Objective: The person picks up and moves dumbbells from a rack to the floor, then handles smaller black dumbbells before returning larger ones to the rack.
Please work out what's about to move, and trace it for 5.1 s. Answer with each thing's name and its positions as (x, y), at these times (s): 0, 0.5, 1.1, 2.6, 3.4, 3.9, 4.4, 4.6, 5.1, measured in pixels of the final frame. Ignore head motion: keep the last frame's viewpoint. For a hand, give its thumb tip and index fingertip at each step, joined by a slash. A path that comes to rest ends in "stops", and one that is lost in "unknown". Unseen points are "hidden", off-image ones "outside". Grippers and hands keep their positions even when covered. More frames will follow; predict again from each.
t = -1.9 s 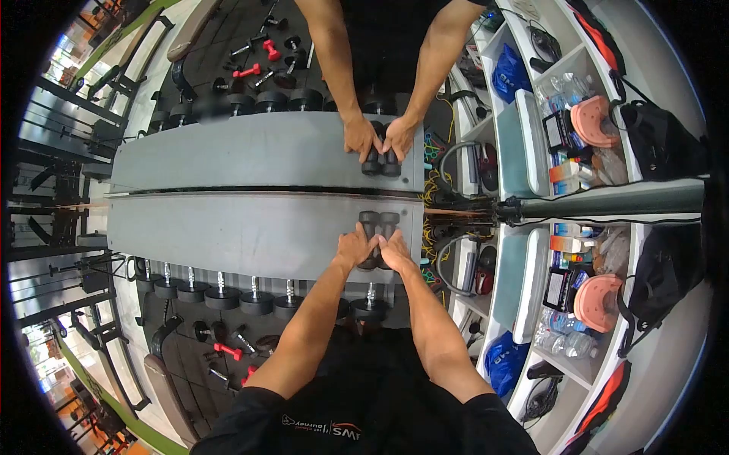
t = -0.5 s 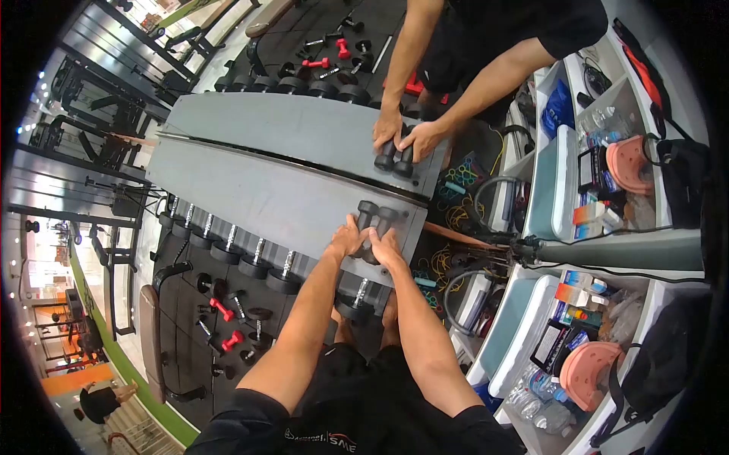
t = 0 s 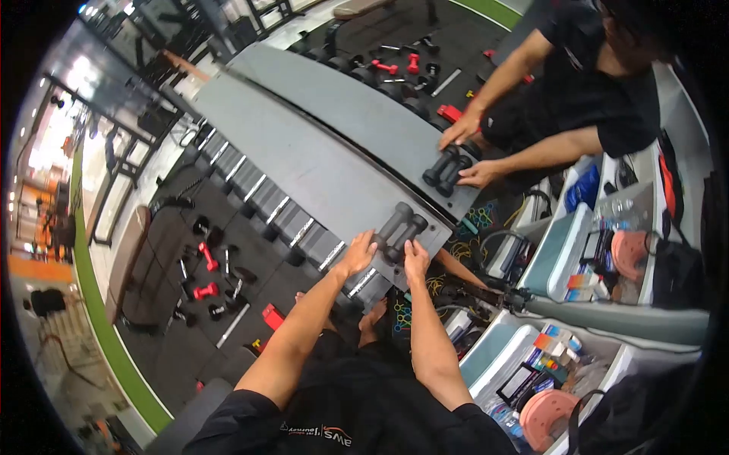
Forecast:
left hand: (375, 244)/(374, 229) (322, 282)/(319, 269) (241, 298)/(250, 283) (149, 307)/(153, 296) (141, 253)/(147, 246) (122, 267)/(127, 260) (115, 282)/(119, 274) (111, 281)/(114, 274) (107, 280)/(109, 275)
right hand: (406, 241)/(409, 239) (384, 268)/(395, 250) (282, 299)/(279, 268) (148, 288)/(148, 271) (138, 231)/(141, 227) (122, 251)/(125, 250) (107, 267)/(109, 267) (106, 266)/(108, 266) (102, 268)/(103, 272)

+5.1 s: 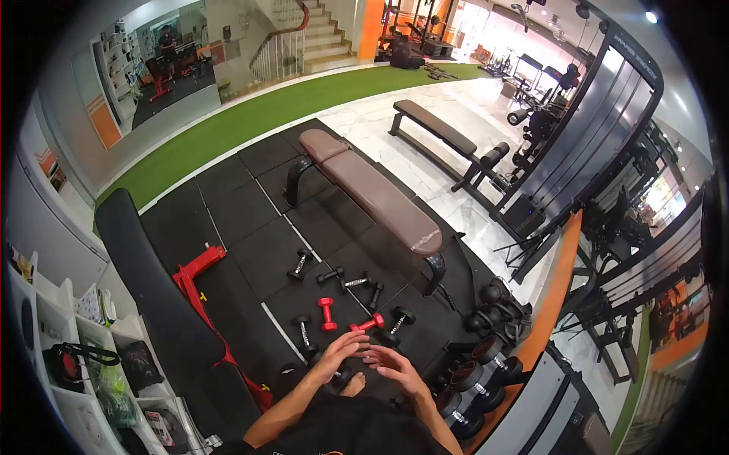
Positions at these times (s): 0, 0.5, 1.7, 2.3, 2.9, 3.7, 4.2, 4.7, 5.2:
left hand: (355, 345)/(364, 333) (304, 307)/(316, 301) (336, 324)/(349, 321) (331, 330)/(344, 326) (292, 276)/(309, 277) (280, 269)/(296, 271) (282, 285)/(297, 287) (278, 286)/(296, 290) (254, 259)/(271, 263)
right hand: (379, 370)/(371, 347) (327, 331)/(326, 312) (344, 350)/(350, 330) (347, 353)/(348, 333) (294, 296)/(299, 280) (281, 286)/(289, 272) (286, 305)/(294, 289) (286, 312)/(295, 296) (257, 282)/(265, 269)

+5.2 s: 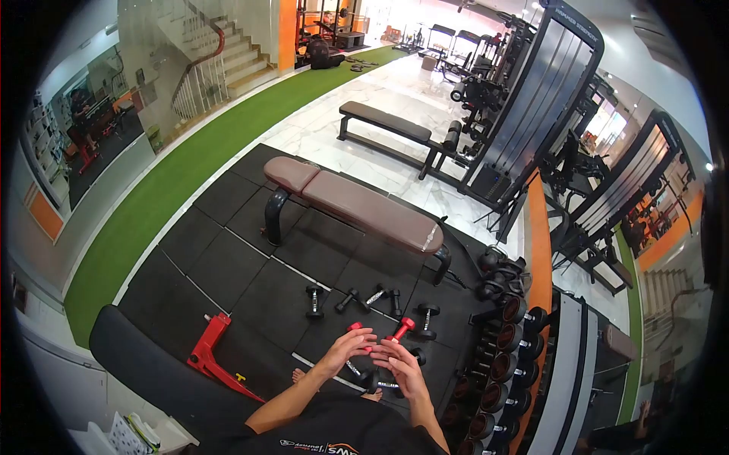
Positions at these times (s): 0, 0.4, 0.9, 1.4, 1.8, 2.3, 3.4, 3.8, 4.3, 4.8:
left hand: (360, 337)/(371, 331) (350, 336)/(362, 329) (349, 336)/(362, 329) (337, 336)/(349, 328) (332, 336)/(345, 328) (340, 336)/(352, 329) (318, 329)/(330, 322) (271, 317)/(286, 311) (256, 310)/(271, 304) (282, 296)/(296, 293)
right hand: (391, 359)/(383, 341) (380, 357)/(372, 338) (380, 356)/(371, 338) (371, 356)/(362, 340) (364, 355)/(355, 339) unknown

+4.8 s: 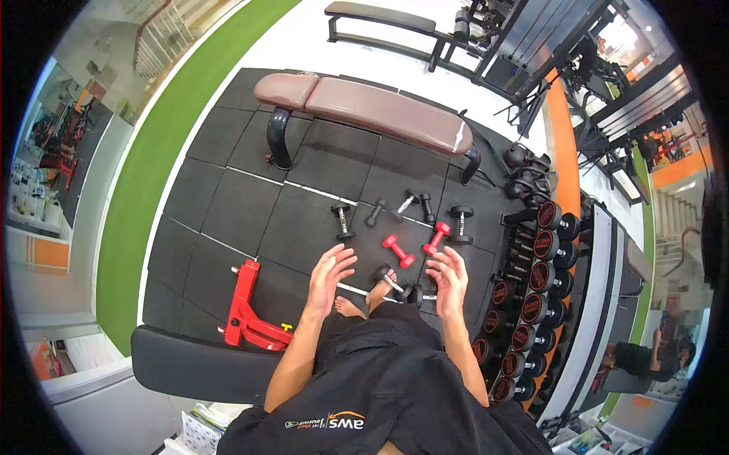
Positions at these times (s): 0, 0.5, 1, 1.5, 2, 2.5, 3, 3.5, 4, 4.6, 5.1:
left hand: (330, 258)/(343, 246) (370, 225)/(379, 217) (356, 185)/(368, 184) (320, 163)/(334, 165) unknown
right hand: (442, 265)/(446, 248) (468, 236)/(468, 224) (451, 204)/(452, 195) (431, 182)/(433, 173) (455, 195)/(458, 187) (472, 180)/(473, 173) (494, 171)/(491, 163) (485, 163)/(482, 156) (449, 166)/(445, 158) (450, 167)/(447, 160) (484, 161)/(480, 155)

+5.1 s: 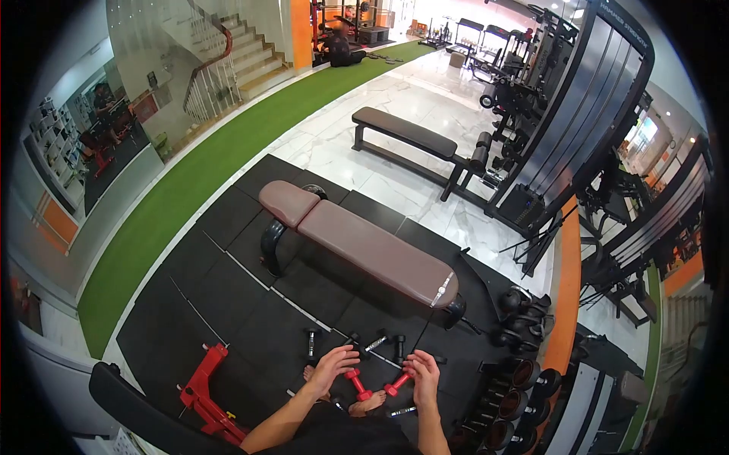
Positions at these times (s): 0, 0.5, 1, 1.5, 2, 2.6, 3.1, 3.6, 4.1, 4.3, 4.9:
left hand: (343, 353)/(352, 347) (362, 368)/(369, 361) (356, 357)/(364, 353) (322, 319)/(331, 316) (330, 322)/(340, 321) (358, 356)/(354, 354) (354, 350)/(347, 339) (351, 346)/(346, 337) (356, 342)/(353, 340) stops
right hand: (416, 361)/(416, 352) (430, 373)/(429, 364) (414, 366)/(413, 358) unknown

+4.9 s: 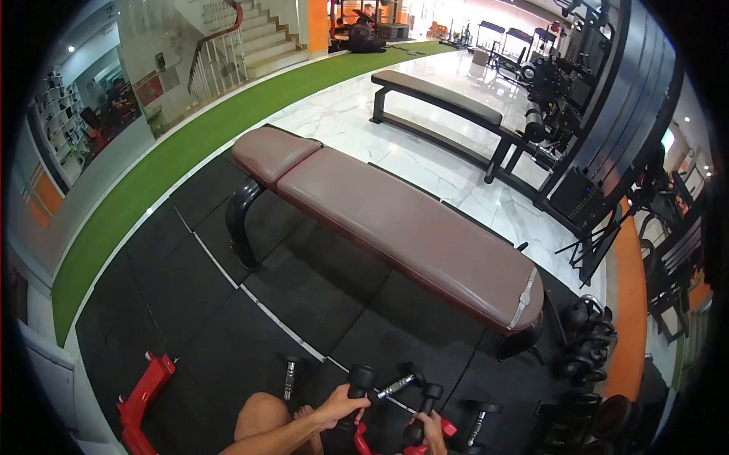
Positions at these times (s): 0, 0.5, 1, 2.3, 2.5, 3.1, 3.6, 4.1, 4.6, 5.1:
black dumbbell with yellow sticker: (354, 398) outside hidden hidden hidden hidden hidden hidden hidden hidden
medium black dumbbell: (424, 414) outside hidden hidden hidden hidden hidden hidden hidden hidden
left hand: (370, 403)/(367, 401) outside unknown
right hand: (416, 413)/(419, 412) outside unknown

